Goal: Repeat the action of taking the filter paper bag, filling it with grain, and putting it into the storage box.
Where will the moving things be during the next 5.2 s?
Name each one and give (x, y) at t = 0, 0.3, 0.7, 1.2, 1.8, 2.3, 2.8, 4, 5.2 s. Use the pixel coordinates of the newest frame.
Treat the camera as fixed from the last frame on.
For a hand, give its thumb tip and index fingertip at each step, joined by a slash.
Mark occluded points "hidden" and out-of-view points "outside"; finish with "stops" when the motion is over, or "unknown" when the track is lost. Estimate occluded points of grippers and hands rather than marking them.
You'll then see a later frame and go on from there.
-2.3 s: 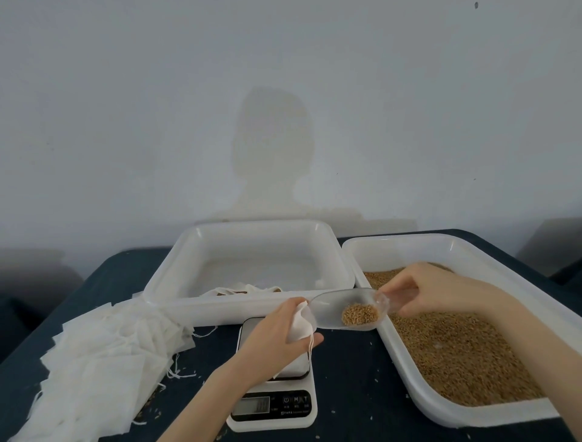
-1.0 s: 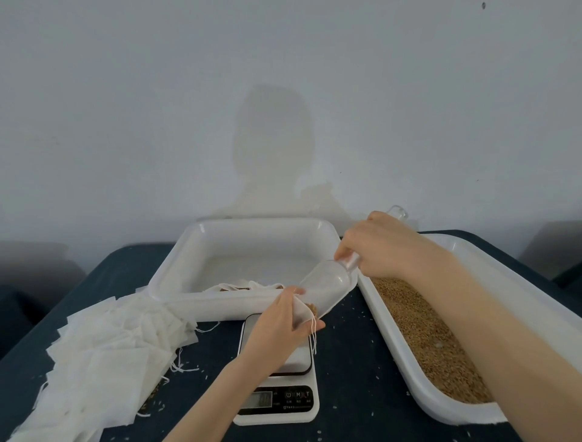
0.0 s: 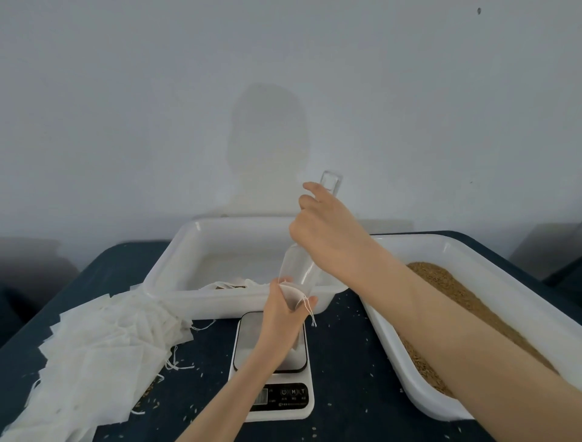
clear plastic scoop: (304, 255) (336, 265) (378, 277) (436, 322) (426, 332) stops
white filter paper bag: (294, 301) (288, 301) (290, 309) (278, 333) (265, 331) (265, 331) (251, 331) (290, 278) (282, 278)
left hand: (315, 295)/(293, 278) (299, 299)/(291, 278) (296, 286)/(301, 288) (278, 314)/(284, 313) (232, 337)/(236, 308) (202, 332)/(211, 317) (212, 333)/(223, 323) (282, 275)/(285, 274) (129, 372)/(149, 345)
right hand: (322, 225)/(305, 242) (366, 247)/(336, 251) (397, 293)/(382, 275) (445, 336)/(447, 336) (414, 300)/(413, 282) (285, 323)/(278, 319) (246, 332)/(242, 309) (298, 277)/(285, 273) (186, 369)/(173, 375)

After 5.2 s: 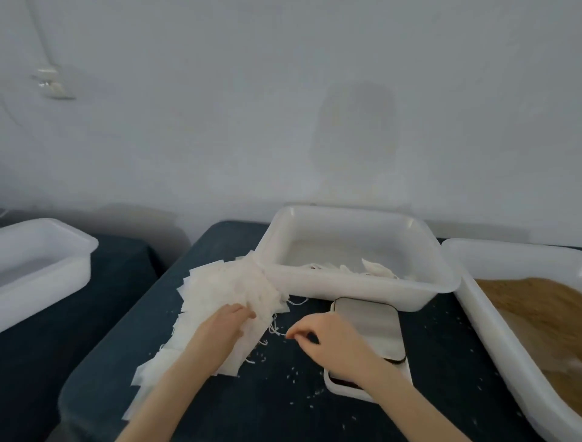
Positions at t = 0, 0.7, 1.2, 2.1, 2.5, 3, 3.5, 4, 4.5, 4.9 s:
white filter paper bag: (227, 351) (242, 351) (309, 359) (378, 324) (375, 308) (385, 309) (383, 311) (395, 311) (406, 305) (456, 302)
left hand: (241, 327)/(256, 308) (249, 316)/(243, 315) (319, 339)/(314, 335) (387, 345)/(388, 313) (387, 337)/(378, 279) (399, 324)/(388, 309) (396, 325)/(389, 309) (409, 341)/(400, 301) (407, 320)/(399, 307) (463, 321)/(448, 297)
right hand: (295, 334)/(283, 337) (294, 349)/(280, 349) (315, 301)/(315, 328) (380, 310)/(375, 321) (374, 321)/(376, 318) (395, 305)/(399, 321) (391, 306)/(383, 303) (408, 313)/(381, 307) (491, 275)/(480, 273) (561, 375)/(565, 361)

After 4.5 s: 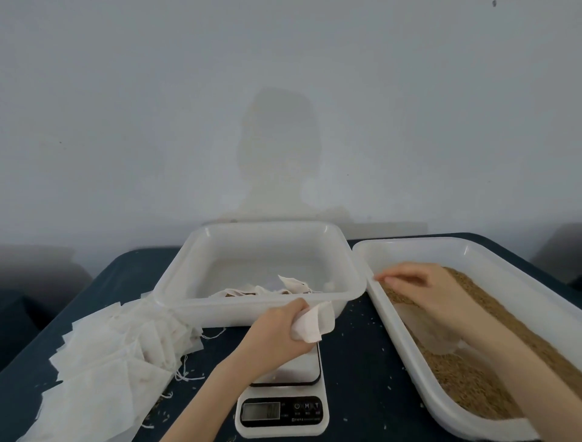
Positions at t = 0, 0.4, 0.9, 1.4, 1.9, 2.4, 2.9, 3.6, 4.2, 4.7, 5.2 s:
clear plastic scoop: (447, 342) (455, 342) (487, 328) (476, 334) (466, 317) (441, 315) (433, 320) (400, 282) (369, 267) (409, 270) (466, 331)
white filter paper bag: (314, 322) (359, 310) (368, 314) (364, 318) (364, 316) (362, 312) (367, 320) (356, 307) (348, 301) (317, 302) (303, 339)
left hand: (317, 337)/(308, 325) (366, 328)/(352, 306) (375, 334)/(362, 310) (371, 337)/(358, 315) (370, 333)/(359, 311) (354, 316)/(348, 296) (391, 339)/(372, 299) (389, 317)/(356, 291) (375, 286)/(344, 277) (327, 281)/(325, 284) (304, 302)/(307, 305)
right hand: (381, 282)/(370, 282) (451, 358)/(454, 343) (498, 325)/(487, 335) (490, 357)/(453, 332) (483, 335)/(451, 307) (458, 329)/(427, 309) (447, 331)/(415, 315) (413, 279)/(393, 275) (374, 222)/(352, 244) (425, 265)/(409, 259) (475, 352)/(463, 325)

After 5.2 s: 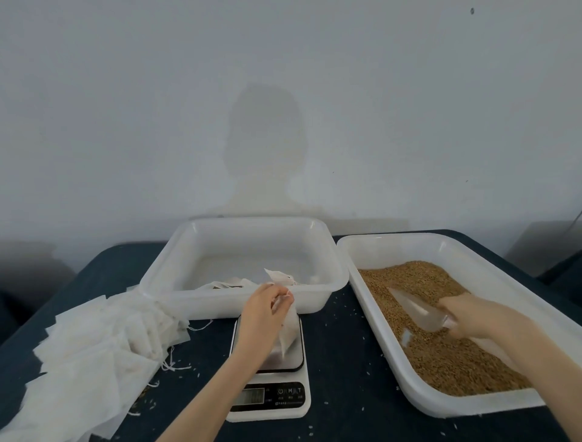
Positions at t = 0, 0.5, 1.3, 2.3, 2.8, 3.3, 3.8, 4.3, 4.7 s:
clear plastic scoop: (438, 319) (426, 334) (423, 335) (423, 335) (423, 335) (423, 335) (428, 334) (432, 334) (435, 306)
white filter paper bag: (286, 328) (262, 333) (262, 333) (268, 337) (269, 330) (280, 317) (289, 291) (321, 297) (320, 302)
left hand: (288, 293)/(291, 296) (233, 313)/(234, 304) (224, 320)/(226, 325) (265, 308)/(270, 309) (250, 312)/(274, 306) (278, 342)/(266, 274) (301, 313)/(296, 287) (326, 316)/(321, 299) (324, 323)/(320, 309)
right hand: (447, 339)/(437, 314) (430, 329)/(424, 308) (282, 311)/(280, 315) (260, 295)/(264, 325) (268, 308)/(269, 322) (291, 292)/(275, 293) (312, 259)/(304, 257) (439, 344)/(446, 336) (447, 304)/(446, 310)

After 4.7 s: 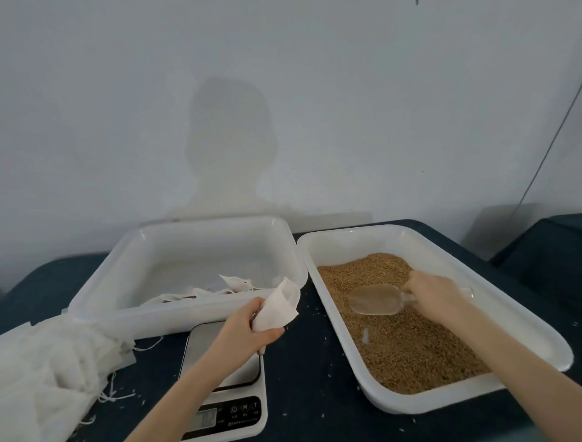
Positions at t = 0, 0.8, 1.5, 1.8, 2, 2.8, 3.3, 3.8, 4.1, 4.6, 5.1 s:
clear plastic scoop: (394, 299) (400, 292) (368, 301) (359, 299) (351, 300) (306, 267) (270, 255) (324, 261) (381, 283) (374, 318) (366, 320)
white filter paper bag: (276, 307) (280, 311) (282, 312) (282, 314) (283, 316) (273, 306) (264, 291) (246, 304) (239, 331) (216, 350) (209, 352)
left hand: (280, 329)/(276, 315) (281, 333)/(275, 320) (283, 334)/(276, 319) (282, 333)/(274, 317) (288, 335)/(279, 314) (298, 314)/(280, 298) (284, 279)/(264, 276) (259, 293)/(260, 279) (253, 318)/(255, 321) (207, 353)/(214, 333) (162, 347)/(166, 339)
right hand: (404, 296)/(404, 301) (417, 301)/(407, 301) (383, 317)/(368, 305) (375, 313)/(361, 304) (371, 308)/(360, 305) (323, 245)/(325, 252) (279, 196)/(270, 226) (340, 254)/(346, 255) (388, 297)/(399, 296) (376, 318)/(386, 318) (334, 269)/(351, 286)

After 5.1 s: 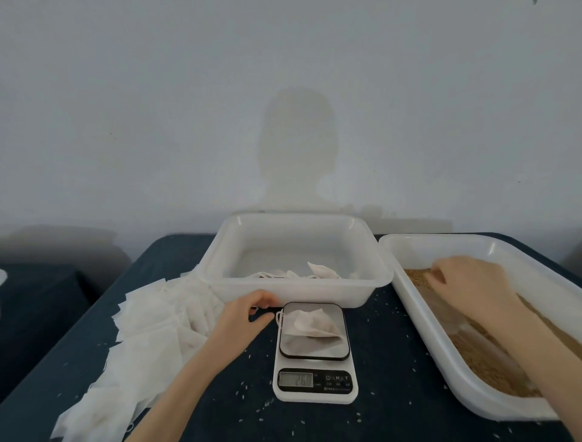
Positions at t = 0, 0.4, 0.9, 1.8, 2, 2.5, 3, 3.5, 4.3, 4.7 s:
white filter paper bag: (311, 324) (311, 324) (292, 328) (297, 277) stops
white filter paper bag: hidden hidden hidden hidden hidden hidden (148, 364) (217, 359) (290, 356) (293, 347)
left hand: (272, 314)/(280, 306) (240, 308)/(251, 307) (284, 331)/(293, 308) (282, 271)/(289, 272) (281, 263)/(288, 265) (205, 325)/(213, 307) (170, 423)/(180, 393) (207, 377)/(218, 387) (312, 380)/(289, 308) (302, 368)/(304, 325)
right hand: (429, 268)/(447, 287) (334, 307)/(335, 315) (300, 322)/(294, 317) (303, 275)/(300, 275) (311, 262)/(298, 265) (252, 342)/(243, 344) (201, 403)/(190, 418) (243, 349)/(226, 362) (288, 337)/(300, 355) (303, 336)/(297, 348)

